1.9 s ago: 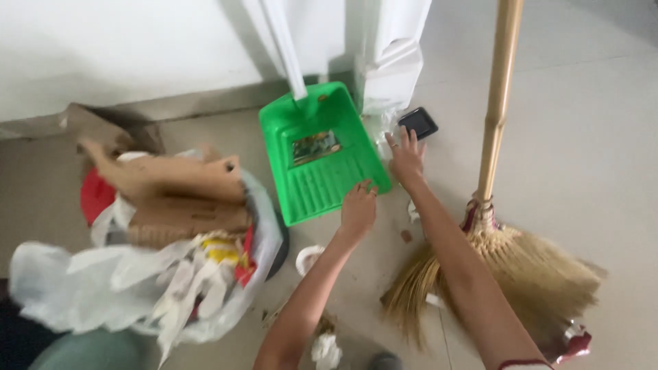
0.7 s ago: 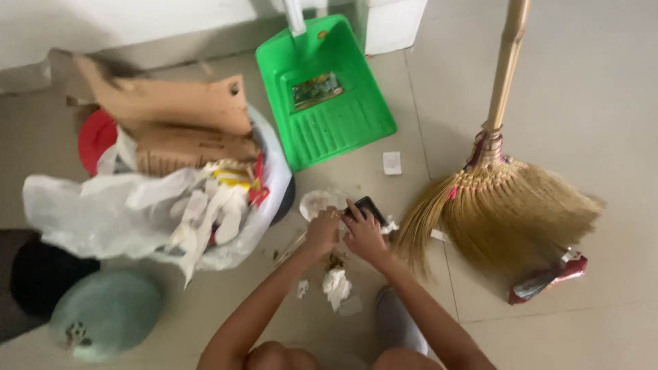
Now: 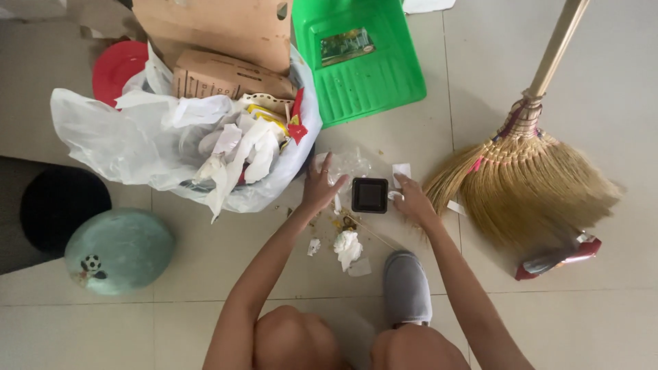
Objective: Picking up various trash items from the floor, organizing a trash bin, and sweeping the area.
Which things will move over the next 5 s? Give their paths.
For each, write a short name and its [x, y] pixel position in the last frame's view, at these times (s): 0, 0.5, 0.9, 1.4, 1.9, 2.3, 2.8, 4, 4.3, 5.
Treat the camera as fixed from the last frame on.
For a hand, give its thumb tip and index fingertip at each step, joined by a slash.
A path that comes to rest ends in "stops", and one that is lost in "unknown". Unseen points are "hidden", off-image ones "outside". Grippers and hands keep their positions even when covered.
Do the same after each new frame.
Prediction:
black plastic tray with bunched wrappers: [369, 195] [370, 214] [354, 218] [279, 159] [254, 139] [255, 145] [43, 255] stops
black mesh trash bin: [247, 164] [247, 164] [247, 164] [247, 164] [247, 164] [247, 164] [247, 164] [246, 162] [208, 192] [128, 186]
white plastic trash bag: [206, 139] [206, 139] [206, 139] [206, 139] [206, 139] [206, 139] [206, 139] [211, 151] [170, 181] [47, 251]
left hand: [346, 178]/[330, 153] [359, 212]/[334, 179] [365, 217]/[347, 190] [317, 169]/[262, 110] [274, 143]/[248, 112] [273, 154]/[246, 116] [271, 151]/[238, 105] [219, 177]/[204, 181] [189, 220]/[177, 229] [214, 239]/[204, 236]
right hand: [396, 196]/[396, 176] [391, 217]/[389, 190] [372, 221]/[364, 195] [309, 155]/[308, 99] [292, 142]/[266, 114] [284, 149]/[262, 123] [358, 197]/[352, 189] [316, 131]/[318, 116] [274, 153]/[274, 138] [203, 159]/[200, 155]

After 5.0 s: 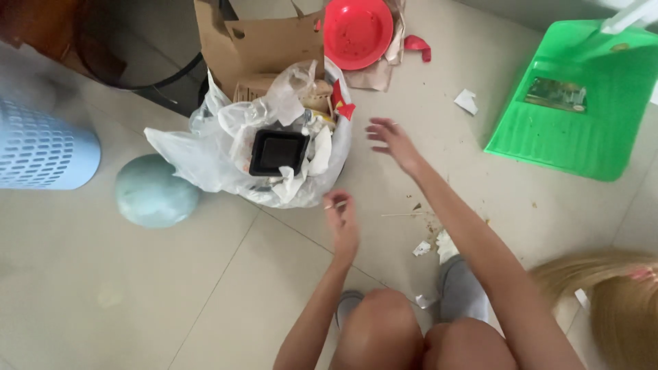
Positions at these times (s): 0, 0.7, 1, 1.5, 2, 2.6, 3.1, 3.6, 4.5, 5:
red plastic plate: [356, 31] [356, 31] [356, 31] [385, 71] [391, 69] [338, 73] [368, 77] stops
brown paper bag with food scraps: [372, 64] [374, 30] [371, 29] [385, 62] [397, 86] [405, 107] [419, 102] [429, 101] [416, 122] [414, 146]
left hand: [350, 201]/[344, 193] [376, 134]/[376, 132] [373, 134]/[372, 133] [368, 138]/[366, 143] [362, 129]/[357, 131] [327, 120]/[322, 123] [347, 155]/[346, 157] [420, 165]/[428, 146] [411, 161]/[419, 147] [398, 174]/[400, 163]
right hand: [378, 127]/[372, 120] [383, 104]/[382, 85] [386, 95]/[384, 92] [404, 147]/[399, 142] [419, 156]/[415, 153] [436, 181]/[437, 182] [456, 141]/[459, 142] [444, 150]/[446, 134] [421, 150]/[426, 152] [418, 183]/[418, 154]

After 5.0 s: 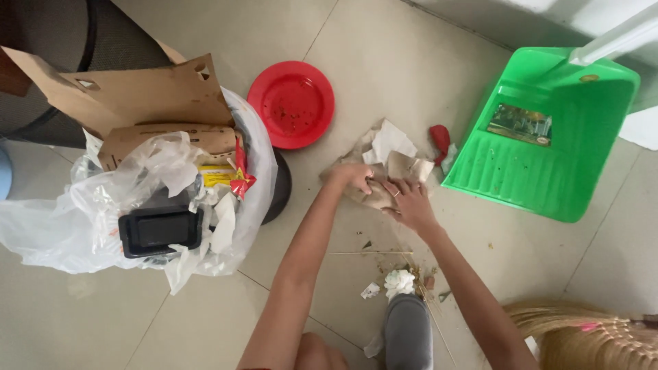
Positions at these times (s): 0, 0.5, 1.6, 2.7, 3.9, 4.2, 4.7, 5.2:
white plastic trash bag: [159, 200] [159, 200] [159, 200] [159, 200] [225, 203] [252, 183] [263, 173] [231, 184]
brown paper bag with food scraps: [382, 168] [382, 168] [172, 123] [243, 142] [247, 114] stops
left hand: [368, 194]/[371, 179] [367, 172]/[334, 163] [187, 180]/[99, 146] [225, 173]/[212, 152] [204, 213]/[172, 189] [209, 223]/[216, 210] [234, 200]/[247, 191] [131, 184]/[142, 190]
right hand: [384, 211]/[384, 180] [392, 186]/[412, 158] [232, 162]/[228, 115] [338, 182]/[343, 162] [308, 180]/[319, 136] [305, 180]/[326, 131] [305, 179]/[322, 132] [325, 161]/[328, 129]

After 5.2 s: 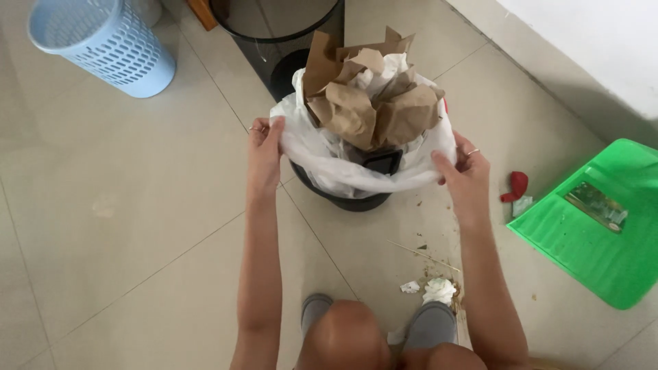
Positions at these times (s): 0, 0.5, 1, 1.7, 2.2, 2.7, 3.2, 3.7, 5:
white plastic trash bag: [362, 144] [367, 146] [368, 132] [369, 109] [367, 92] [369, 93] [360, 87] [348, 83] [388, 124]
left hand: [275, 119]/[276, 128] [283, 90]/[299, 106] [298, 61]/[301, 45] [277, 46]/[304, 53] [298, 34]/[290, 10] [282, 75]/[293, 85] [292, 105]/[279, 90] [287, 97]/[286, 85] [518, 226]/[471, 154]
right hand: [439, 155]/[448, 132] [438, 114]/[423, 118] [442, 66]/[438, 73] [459, 29]/[439, 37] [457, 20]/[454, 10] [465, 72]/[453, 79] [428, 82]/[444, 57] [453, 49]/[452, 35] [515, 195]/[526, 180]

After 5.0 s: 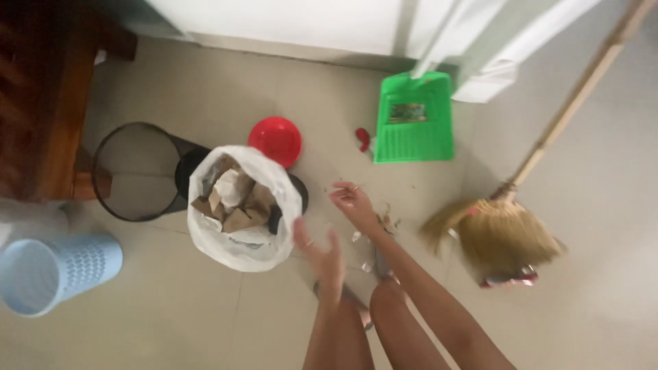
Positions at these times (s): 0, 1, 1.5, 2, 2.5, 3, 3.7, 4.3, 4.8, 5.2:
green dustpan with white handle: [413, 118] [413, 118] [432, 154] [449, 169] [402, 173] [389, 222] [369, 282] [359, 281] [359, 318] [360, 334]
straw broom with bamboo handle: [502, 197] [528, 194] [532, 192] [588, 196] [530, 172] [476, 179] [430, 158] [388, 219] [322, 260] [388, 265]
left hand: [331, 231]/[298, 220] [403, 75]/[421, 46] [408, 106]/[406, 110] [407, 219]/[399, 217] [432, 275]/[431, 276] [441, 333]/[443, 338] [445, 367]/outside [429, 366]/outside outside outside
right hand: [334, 200]/[335, 186] [555, 143]/[534, 116] [542, 140]/[538, 131] [614, 173]/[614, 165] outside [555, 248]/[551, 230] [527, 272]/[523, 246] [495, 300]/[485, 275] [429, 291]/[415, 272] [513, 316]/[494, 294]

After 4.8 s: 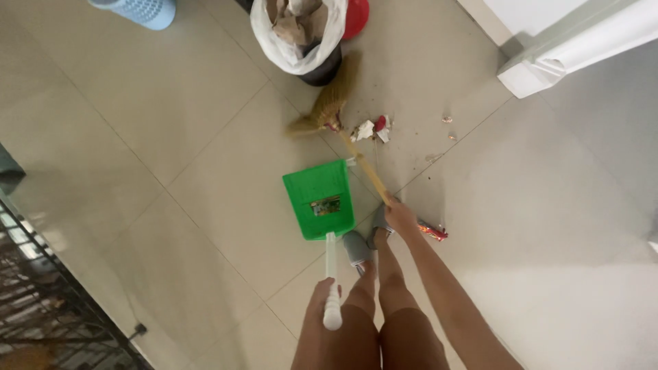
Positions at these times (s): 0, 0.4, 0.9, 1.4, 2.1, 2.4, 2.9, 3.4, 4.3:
green dustpan with white handle: [321, 200] [313, 212] [316, 213] [321, 229] [347, 215] [363, 218] [356, 220] [367, 213] [376, 214]
straw broom with bamboo handle: [334, 124] [375, 170] [310, 146] [371, 180] [450, 113] [456, 115] [480, 129] [439, 168] [462, 145]
left hand: [335, 276]/[339, 282] [325, 291]/[328, 296] [321, 291]/[325, 296] [324, 301]/[327, 307] [331, 299]/[331, 300] [340, 293]/[339, 294] [343, 287]/[344, 293] [345, 276]/[347, 279] [346, 274]/[349, 278]
right hand: [389, 207]/[389, 190] [431, 261]/[431, 242] [379, 219]/[377, 209] [449, 258]/[442, 239] [516, 230]/[527, 213] [521, 234]/[534, 218] [503, 202]/[515, 189] [487, 282]/[497, 265] [454, 241]/[471, 224]

